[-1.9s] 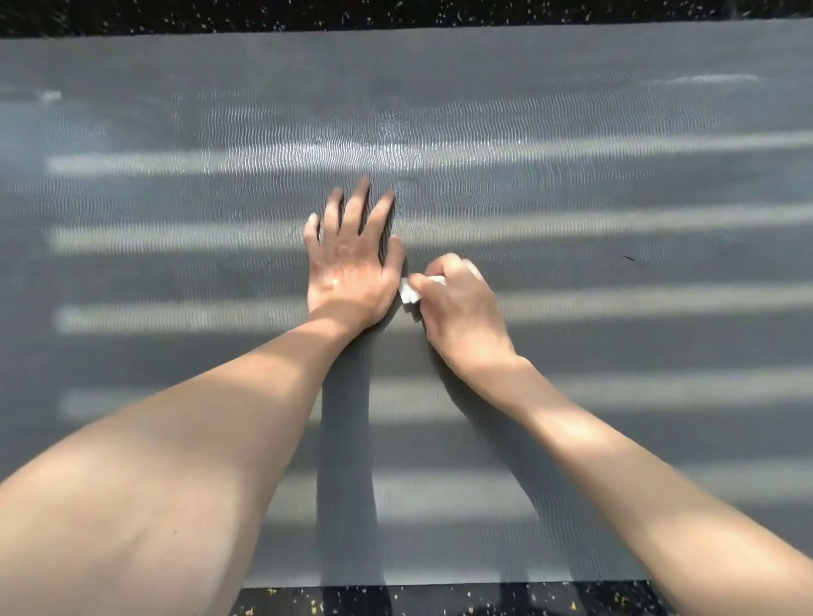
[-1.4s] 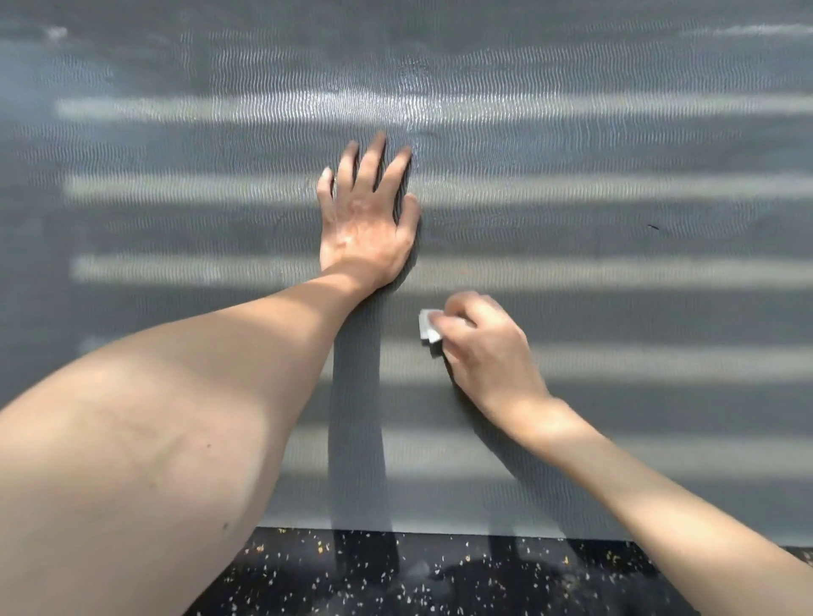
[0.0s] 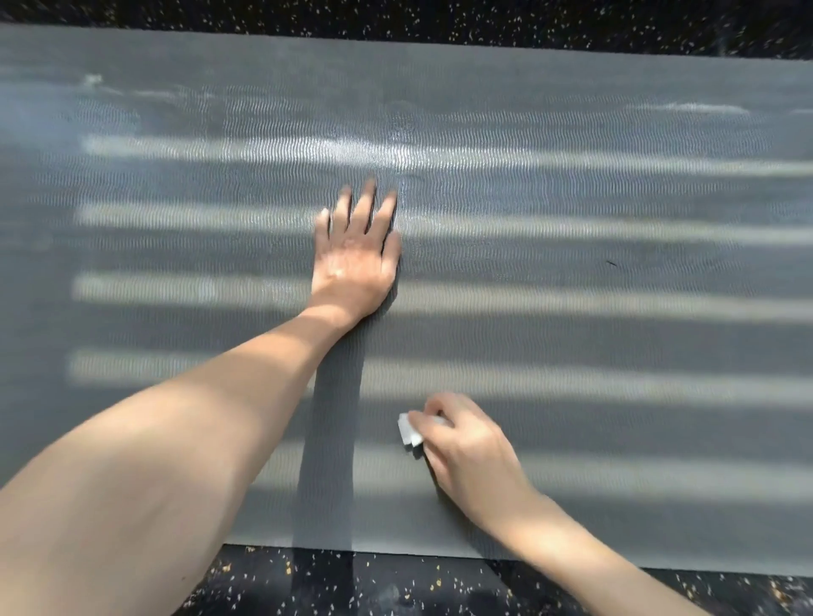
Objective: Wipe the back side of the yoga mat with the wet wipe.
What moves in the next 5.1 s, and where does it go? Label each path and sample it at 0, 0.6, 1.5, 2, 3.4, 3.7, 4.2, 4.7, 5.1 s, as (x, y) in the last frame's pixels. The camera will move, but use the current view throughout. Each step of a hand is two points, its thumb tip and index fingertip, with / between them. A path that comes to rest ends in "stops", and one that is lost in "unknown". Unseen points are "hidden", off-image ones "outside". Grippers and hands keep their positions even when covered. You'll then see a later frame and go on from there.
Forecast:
folded white wet wipe: (410, 429) (418, 447) (445, 550) (451, 492) (445, 218) (455, 288) (445, 203) (448, 172) (441, 66)
left hand: (391, 239)/(386, 201) (374, 387)/(365, 339) (377, 371)/(363, 329) (426, 248)/(414, 215) (422, 248)/(415, 213) (423, 251)/(415, 215) stops
right hand: (430, 431)/(422, 431) (426, 460)/(418, 451) (475, 563)/(449, 555) (458, 513)/(453, 508) (453, 212)/(456, 218) (459, 282)/(456, 288) (450, 196)/(453, 202) (452, 168)/(454, 174) (454, 66)/(450, 79)

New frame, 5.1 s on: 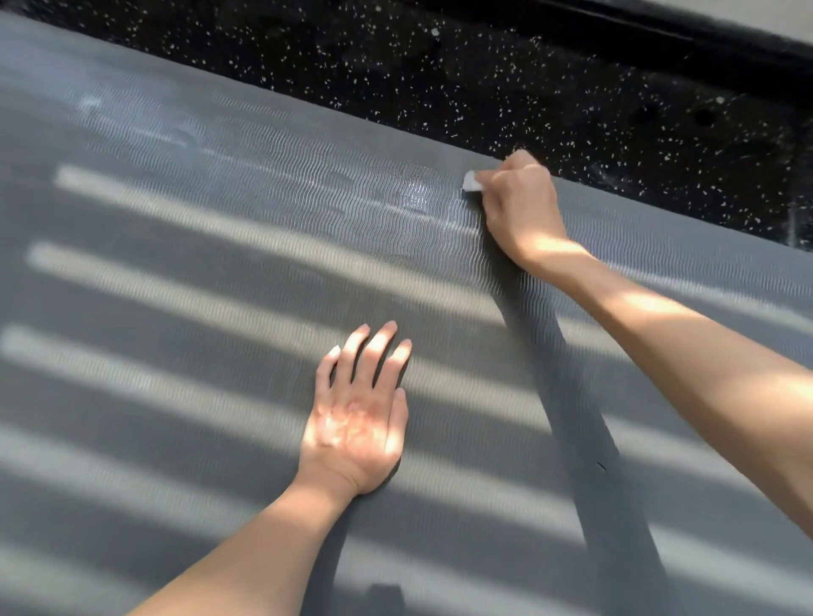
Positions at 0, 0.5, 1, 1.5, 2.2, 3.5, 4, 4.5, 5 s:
folded white wet wipe: (473, 182) (495, 195) (508, 191) (495, 237) (467, 381) (456, 379) (448, 427) (442, 480) (438, 548)
left hand: (396, 394)/(397, 348) (395, 393)/(397, 345) (393, 392)/(395, 344) (395, 388)/(395, 341) (396, 392)/(399, 346) (404, 397)/(399, 347) (403, 467)/(390, 401) stops
right hand: (486, 188)/(479, 195) (513, 195)/(505, 197) (522, 195)/(516, 201) (514, 242)/(508, 238) (475, 383)/(480, 386) (465, 389)/(468, 382) (469, 442)/(463, 437) (454, 486)/(453, 476) (449, 553)/(458, 546)

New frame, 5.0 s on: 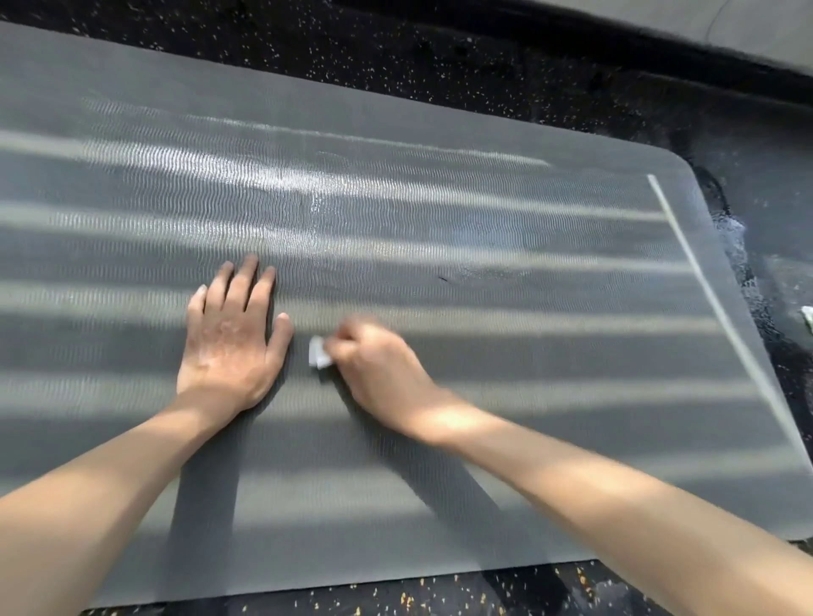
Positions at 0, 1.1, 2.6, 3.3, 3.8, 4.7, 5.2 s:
folded white wet wipe: (320, 353) (320, 527) (366, 475) (382, 449) (378, 418) (369, 275) (368, 209)
left hand: (284, 313)/(262, 273) (280, 374)/(266, 329) (282, 377)/(267, 332) (298, 336)/(299, 296) (330, 232)/(320, 197) (338, 216)/(326, 186) (336, 217)/(327, 188)
right hand: (327, 348)/(339, 353) (318, 528)/(342, 523) (385, 464)/(382, 464) (395, 446)/(388, 440) (395, 418)/(385, 422) (385, 275)/(381, 281) (381, 205)/(384, 218)

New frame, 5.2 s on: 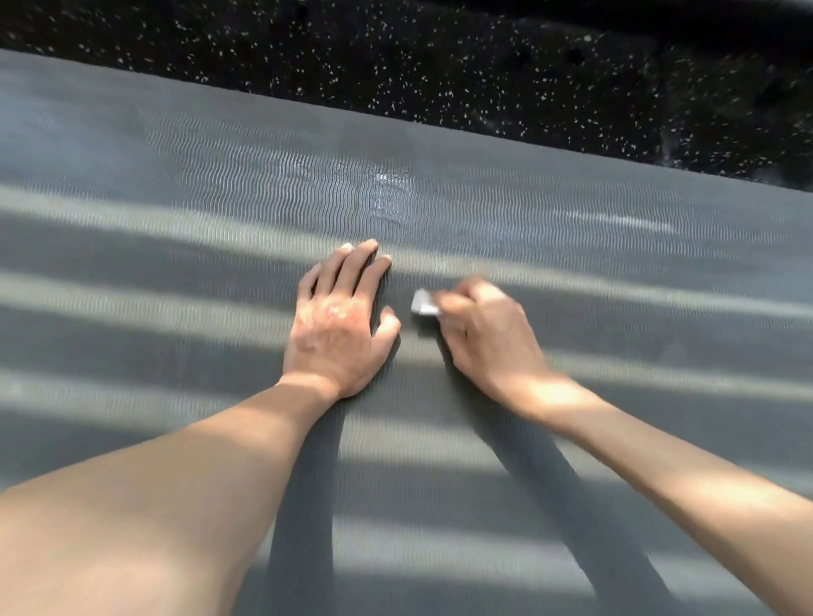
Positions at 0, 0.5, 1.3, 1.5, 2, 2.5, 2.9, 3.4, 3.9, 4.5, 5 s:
folded white wet wipe: (424, 304) (431, 205) (434, 181) (436, 132) (443, 147) (474, 127) (487, 157) (483, 181) (477, 221) (477, 222) (467, 271)
right hand: (440, 307)/(443, 310) (452, 210)/(441, 212) (440, 171)/(434, 180) (447, 131)/(450, 148) (457, 143)/(449, 149) (489, 123)/(491, 142) (499, 151)/(497, 163) (487, 175)/(485, 177) (496, 217)/(480, 220) (498, 221)/(489, 223) (482, 272)/(477, 270)

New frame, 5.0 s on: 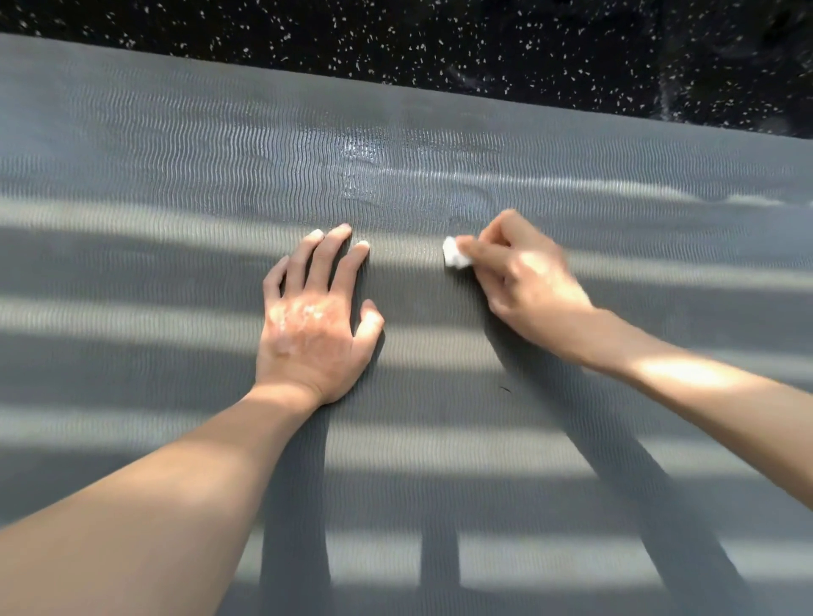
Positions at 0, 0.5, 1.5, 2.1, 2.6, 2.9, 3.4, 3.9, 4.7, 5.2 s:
folded white wet wipe: (455, 253) (445, 296) (448, 392) (441, 339) (445, 374) (443, 496) (437, 530) (439, 549) outside outside
left hand: (366, 302)/(353, 248) (368, 301)/(354, 249) (368, 305)/(355, 250) (370, 305)/(358, 247) (359, 443)/(347, 377) (350, 505)/(342, 434) (349, 507)/(341, 434) (347, 532)/(339, 459) (350, 544)/(341, 470) (349, 545)/(339, 470)
right hand: (471, 253)/(465, 251) (448, 296)/(457, 301) (450, 389)/(466, 394) (460, 340)/(445, 336) (469, 377)/(453, 363) (467, 505)/(448, 500) (448, 535)/(444, 530) (439, 554)/(443, 541) outside outside

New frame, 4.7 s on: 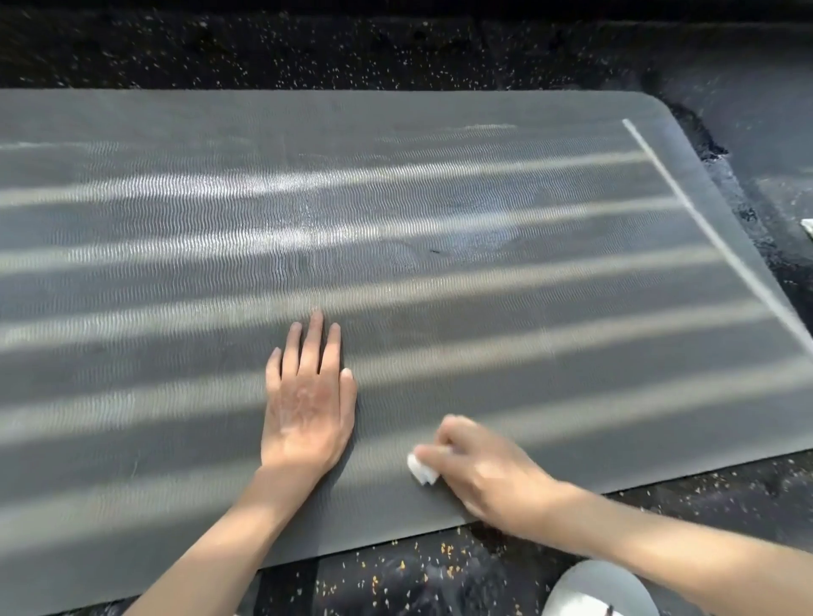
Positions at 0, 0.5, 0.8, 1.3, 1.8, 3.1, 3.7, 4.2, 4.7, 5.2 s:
folded white wet wipe: (423, 469) (426, 481) (461, 545) (466, 495) (467, 441) (483, 345) (503, 405) (474, 369) (474, 358) (467, 336)
left hand: (342, 368)/(327, 331) (341, 367)/(325, 330) (343, 368)/(326, 331) (353, 346)/(339, 309) (403, 269)/(392, 238) (398, 266)/(390, 234) (434, 336)/(416, 303) (439, 334)/(420, 301) (435, 335)/(418, 301) (428, 302)/(418, 291)
right hand: (424, 467)/(412, 461) (435, 486)/(429, 482) (492, 534)/(473, 537) (467, 485)/(467, 480) (466, 440)/(468, 436) (502, 341)/(483, 343) (519, 397)/(516, 402) (483, 361)/(465, 361) (471, 356)/(482, 363) (478, 331)/(476, 336)

